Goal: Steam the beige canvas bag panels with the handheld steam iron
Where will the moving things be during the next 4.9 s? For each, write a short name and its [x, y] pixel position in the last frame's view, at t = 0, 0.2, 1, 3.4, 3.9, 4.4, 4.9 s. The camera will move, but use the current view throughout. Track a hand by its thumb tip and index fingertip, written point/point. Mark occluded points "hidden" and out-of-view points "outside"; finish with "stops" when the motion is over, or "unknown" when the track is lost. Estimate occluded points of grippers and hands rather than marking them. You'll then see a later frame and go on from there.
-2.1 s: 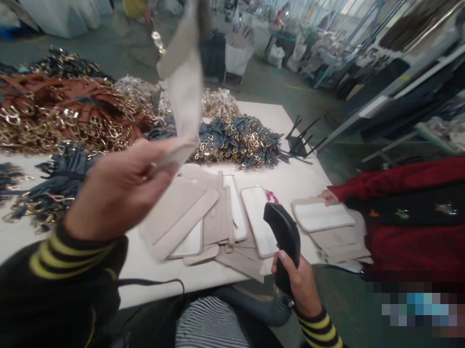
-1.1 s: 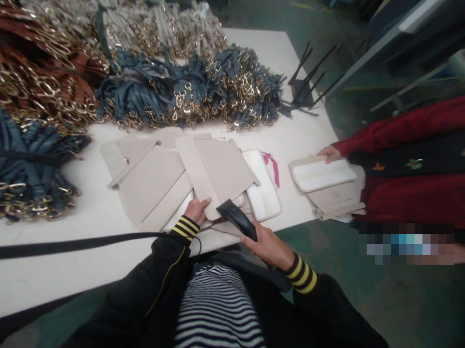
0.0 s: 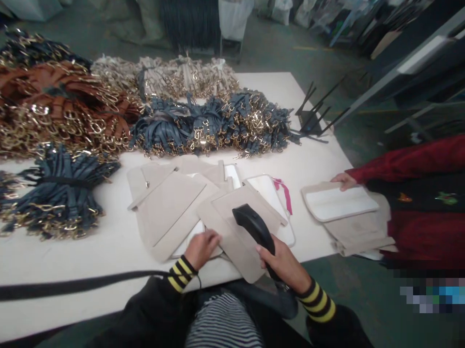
black handheld steam iron: [256, 230] [240, 224] [302, 235] hidden hidden [310, 240] [264, 209]
beige canvas bag panel: [240, 224] [243, 223] [229, 225] [361, 219] stops
beige canvas bag panel: [169, 210] [169, 210] [169, 210] [169, 210] [172, 210] [222, 229] [227, 227]
left hand: [222, 238]/[219, 244] [209, 199]/[209, 196] [194, 209]/[194, 207] [296, 170]/[291, 157] [200, 211]/[197, 197] [251, 241]/[255, 230] [192, 201]/[189, 195]
right hand: [257, 245]/[260, 246] [241, 240]/[246, 240] [298, 242]/[299, 253] unknown

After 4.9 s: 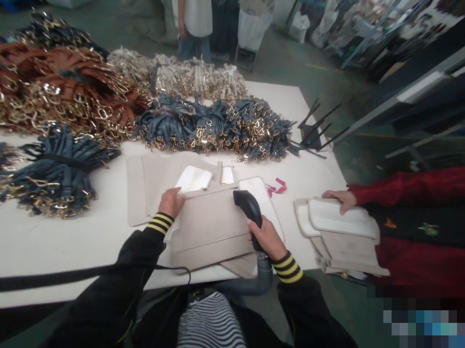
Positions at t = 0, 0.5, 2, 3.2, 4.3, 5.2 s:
black handheld steam iron: [251, 213] [239, 201] [211, 261] [245, 263] [242, 257] [280, 256]
beige canvas bag panel: [213, 226] [203, 227] [206, 236] [215, 226] [216, 216] [216, 216]
left hand: [184, 197]/[182, 190] [186, 198]/[185, 198] [182, 250]/[178, 253] [189, 250]/[192, 252] [212, 256]/[217, 239] [241, 237]/[242, 231]
right hand: [247, 219]/[251, 223] [237, 206]/[241, 211] [211, 287]/[216, 274] [241, 280]/[246, 280] [242, 277]/[245, 270] [273, 266]/[274, 271]

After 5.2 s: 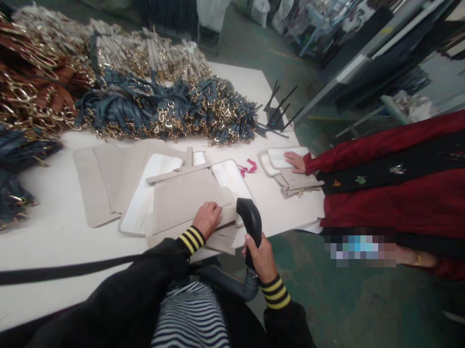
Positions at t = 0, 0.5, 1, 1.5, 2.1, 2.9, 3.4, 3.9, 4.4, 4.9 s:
black handheld steam iron: [251, 224] [255, 221] [255, 218] [254, 218] [252, 217] [236, 217] [245, 210] [236, 220] [277, 218] [239, 221]
beige canvas bag panel: [189, 203] [189, 203] [189, 203] [189, 203] [189, 203] [189, 203] [189, 203] [188, 206] [183, 180] [191, 205]
left hand: [217, 217]/[218, 212] [222, 203]/[222, 205] [221, 200]/[221, 203] [222, 203]/[223, 205] [224, 204]/[224, 206] [206, 227]/[212, 213] [204, 225]/[211, 215] [203, 226]/[211, 216] [156, 188]/[155, 178] [161, 220]/[158, 217]
right hand: [246, 234]/[248, 238] [251, 232]/[252, 235] [251, 228]/[253, 232] [250, 229]/[252, 232] [250, 229]/[252, 231] [236, 228]/[239, 227] [239, 223]/[242, 225] [234, 226]/[238, 230] [270, 225]/[265, 235] [237, 232]/[240, 235]

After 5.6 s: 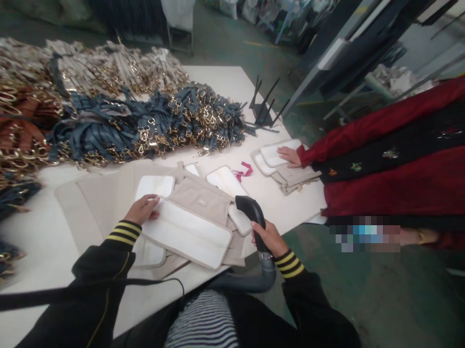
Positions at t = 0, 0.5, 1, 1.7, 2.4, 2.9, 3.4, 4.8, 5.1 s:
black handheld steam iron: [254, 217] [240, 218] [249, 212] [322, 238] [290, 223] [212, 209] [204, 207] [164, 205] [173, 235]
beige canvas bag panel: [193, 218] [192, 219] [198, 220] [259, 194] [289, 165] stops
beige canvas bag panel: [157, 189] [157, 189] [157, 189] [162, 205] [168, 221] [168, 220] [171, 217] [165, 225] [176, 217]
left hand: [161, 200]/[158, 198] [152, 205]/[150, 210] [145, 221]/[137, 218] [210, 168]/[207, 165] [200, 227]/[188, 214] [166, 229]/[161, 217] [143, 224]/[150, 222] [146, 229]/[150, 229] [147, 222]/[149, 224]
right hand: [250, 221]/[253, 227] [240, 223]/[245, 227] [240, 221]/[244, 229] [316, 244]/[306, 248] [289, 236]/[285, 246] [212, 220]/[218, 217] [205, 217]/[212, 217] [160, 211]/[169, 211] [175, 250]/[184, 245]

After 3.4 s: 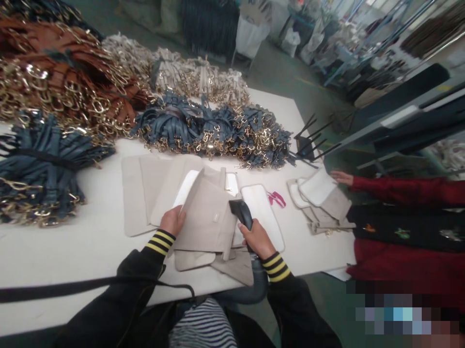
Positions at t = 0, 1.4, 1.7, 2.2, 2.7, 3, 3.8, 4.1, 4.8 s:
black handheld steam iron: [243, 216] [210, 201] [214, 232] [215, 260] [260, 248] [245, 256] [280, 258] [288, 258] [306, 257]
beige canvas bag panel: [204, 213] [199, 219] [210, 215] [210, 208] [213, 208] [211, 208] [202, 210] [203, 207] [235, 227]
left hand: [184, 211]/[187, 211] [187, 216]/[186, 217] [189, 210]/[188, 212] [189, 209]/[190, 208] [190, 210]/[191, 209] [190, 210]/[191, 208] [238, 225]/[236, 209] [222, 212]/[223, 204] [209, 239]/[210, 235]
right hand: [242, 226]/[247, 228] [205, 205]/[212, 207] [214, 246]/[220, 245] [217, 280]/[221, 275] [257, 263]/[259, 264] [248, 274]/[251, 272] [277, 269]/[275, 272] [286, 271]/[283, 274] [302, 270]/[299, 281]

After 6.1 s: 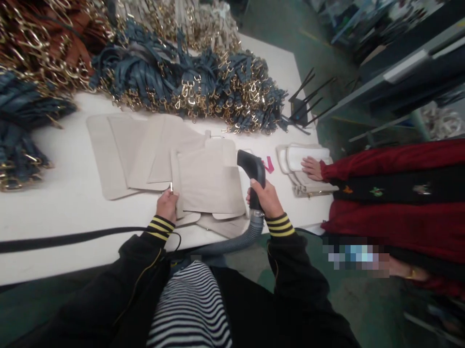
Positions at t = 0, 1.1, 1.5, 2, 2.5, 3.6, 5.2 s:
black handheld steam iron: [254, 172] [242, 200] [243, 183] [249, 218] [256, 212] [240, 190] [267, 224]
beige canvas bag panel: [209, 179] [204, 176] [204, 176] [205, 176] [204, 175] [204, 170] [213, 173]
left hand: [180, 193]/[178, 189] [180, 193]/[179, 187] [180, 192]/[179, 187] [179, 192]/[177, 188] [176, 190]/[171, 181] [218, 177]/[215, 175] [197, 159]/[193, 160]
right hand: [249, 178]/[251, 185] [242, 212]/[246, 214] [238, 195]/[241, 196] [249, 228]/[253, 228] [252, 225]/[255, 226] [239, 201]/[243, 202] [269, 242]/[264, 235]

